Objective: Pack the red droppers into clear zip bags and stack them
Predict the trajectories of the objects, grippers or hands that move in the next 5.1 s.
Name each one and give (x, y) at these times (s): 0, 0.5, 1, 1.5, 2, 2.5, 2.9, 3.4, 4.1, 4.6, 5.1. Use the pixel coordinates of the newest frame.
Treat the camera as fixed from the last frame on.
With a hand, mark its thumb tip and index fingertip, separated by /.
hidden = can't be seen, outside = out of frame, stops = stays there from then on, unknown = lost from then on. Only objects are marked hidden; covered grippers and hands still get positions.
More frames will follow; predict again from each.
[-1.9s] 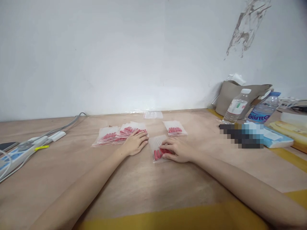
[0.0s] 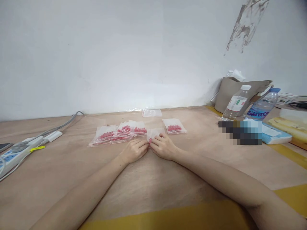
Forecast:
clear zip bag of red droppers: (155, 137) (157, 138) (160, 136) (188, 124) (188, 123) (190, 125) stops
clear zip bag of red droppers: (174, 126) (174, 126) (174, 126) (172, 126) (165, 131) (156, 132) stops
left hand: (148, 147)/(150, 147) (148, 148)/(147, 150) (148, 149)/(150, 141) (166, 134)/(170, 130) (155, 136)/(157, 136) (151, 141)/(152, 140) (151, 140)/(150, 141) (150, 139)/(151, 139) (151, 139)/(152, 138) (149, 138)/(150, 137) (149, 138)/(150, 138)
right hand: (152, 145)/(153, 147) (169, 143)/(169, 145) (173, 139)/(166, 137) (198, 128)/(194, 125) (185, 135)/(182, 129) (165, 139)/(165, 140) (164, 141)/(165, 140) (153, 138)/(154, 139) (156, 137)/(157, 139) (160, 138)/(160, 138) (166, 136)/(164, 137)

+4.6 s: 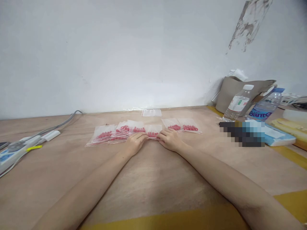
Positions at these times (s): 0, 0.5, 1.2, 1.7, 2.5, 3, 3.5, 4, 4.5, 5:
clear zip bag of red droppers: (153, 132) (153, 132) (154, 131) (153, 131) (155, 134) (188, 123) stops
clear zip bag of red droppers: (172, 125) (172, 125) (172, 125) (172, 125) (172, 125) (172, 125) (164, 128) (161, 130) stops
left hand: (148, 138)/(149, 137) (147, 138)/(149, 139) (160, 137)/(158, 139) (150, 138)/(150, 138) (152, 144)/(153, 142) (166, 137)/(166, 128) (164, 138)/(168, 132) (162, 140)/(164, 131) (156, 137)/(158, 135) (155, 136)/(155, 138)
right hand: (159, 138)/(159, 138) (165, 136)/(163, 137) (164, 136)/(163, 138) (164, 135)/(164, 137) (162, 139)/(156, 135) (196, 124)/(190, 119) (182, 138)/(179, 131) (172, 135)/(170, 135) (173, 134)/(172, 135) (174, 133)/(174, 136)

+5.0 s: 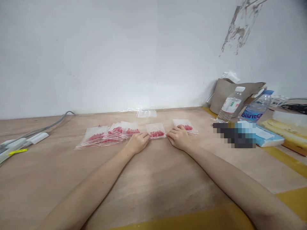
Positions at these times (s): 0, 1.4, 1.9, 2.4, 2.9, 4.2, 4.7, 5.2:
clear zip bag of red droppers: (156, 131) (155, 131) (155, 132) (155, 134) (173, 119) (181, 125) stops
clear zip bag of red droppers: (132, 130) (132, 130) (132, 130) (132, 130) (132, 130) (150, 131) stops
left hand: (150, 137)/(149, 139) (160, 138)/(159, 139) (151, 140)/(151, 140) (147, 141)/(147, 142) (138, 137)/(134, 131) (147, 141)/(148, 132) (148, 140)/(150, 134) (157, 137)/(157, 137)
right hand: (168, 134)/(169, 137) (163, 137)/(163, 138) (166, 136)/(165, 138) (162, 141)/(159, 135) (184, 125)/(177, 121) (160, 136)/(158, 138) (161, 136)/(158, 137) (162, 135)/(161, 135)

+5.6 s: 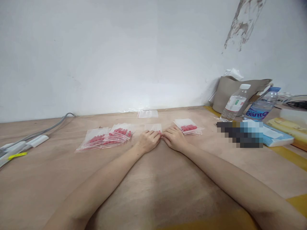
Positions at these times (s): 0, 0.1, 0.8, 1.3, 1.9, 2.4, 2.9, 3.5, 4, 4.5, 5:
clear zip bag of red droppers: (153, 131) (153, 131) (152, 133) (153, 133) (175, 121) (179, 130) (186, 132) stops
clear zip bag of red droppers: (121, 130) (121, 130) (121, 130) (121, 130) (121, 131) (139, 136) (147, 134) stops
left hand: (160, 137)/(160, 137) (160, 137)/(159, 138) (144, 140)/(145, 142) (144, 141)/(145, 143) (128, 133)/(126, 134) (146, 144)/(147, 137) (151, 146)/(154, 135) (143, 142)/(147, 139) (142, 142)/(141, 145) (152, 141)/(152, 141) (152, 141)/(151, 144)
right hand: (163, 137)/(162, 137) (163, 137)/(162, 138) (165, 136)/(165, 138) (163, 139)/(162, 136) (186, 122)/(179, 121) (188, 134)/(183, 132) (162, 143)/(159, 140) (160, 140)/(155, 139) (160, 138)/(162, 139) (154, 141)/(156, 141) (154, 141)/(154, 142)

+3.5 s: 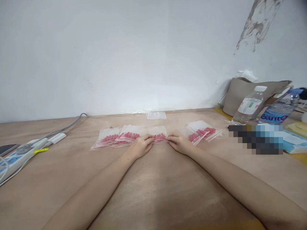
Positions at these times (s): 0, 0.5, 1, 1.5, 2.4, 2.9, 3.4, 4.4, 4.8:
clear zip bag of red droppers: (158, 134) (159, 135) (157, 134) (158, 135) (159, 135) (167, 129) (193, 128) stops
clear zip bag of red droppers: (130, 133) (130, 133) (130, 133) (130, 133) (130, 133) (132, 133) (145, 137) (159, 134) (159, 135)
left hand: (152, 142)/(155, 140) (152, 142)/(150, 145) (161, 142)/(161, 142) (161, 142)/(160, 145) (151, 142)/(150, 144) (143, 137)/(141, 130) (153, 144)/(151, 137) (155, 143)/(156, 144) (152, 143)/(153, 144)
right hand: (169, 141)/(164, 140) (169, 139)/(171, 140) (163, 142)/(165, 142) (163, 142)/(163, 142) (171, 141)/(170, 141) (180, 133)/(170, 128) (192, 131)/(189, 128) (170, 143)/(166, 143) (170, 141)/(170, 143)

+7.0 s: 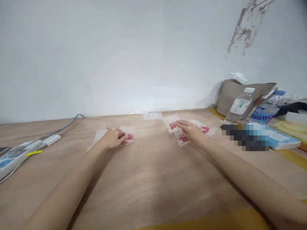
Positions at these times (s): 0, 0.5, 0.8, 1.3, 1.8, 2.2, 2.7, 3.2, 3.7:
clear zip bag of red droppers: (173, 123) (181, 129) stops
clear zip bag of red droppers: (125, 134) (152, 137) (154, 136) (154, 135) (153, 135) (153, 135) (152, 136) (154, 136) (155, 137)
left hand: (128, 136)/(124, 140) (155, 145)/(155, 139) (153, 147)/(154, 141) (151, 144)/(152, 142) (158, 142)/(159, 143) (159, 142)/(160, 143) (155, 142)/(155, 144) (148, 143)/(145, 146) (150, 145)/(150, 146)
right hand: (183, 128)/(174, 124) (164, 144)/(162, 138) (162, 145)/(159, 141) (164, 141)/(162, 143) (161, 142)/(160, 142) (161, 141)/(160, 142) (164, 140)/(163, 142) (168, 139)/(165, 142) (163, 144)/(159, 136)

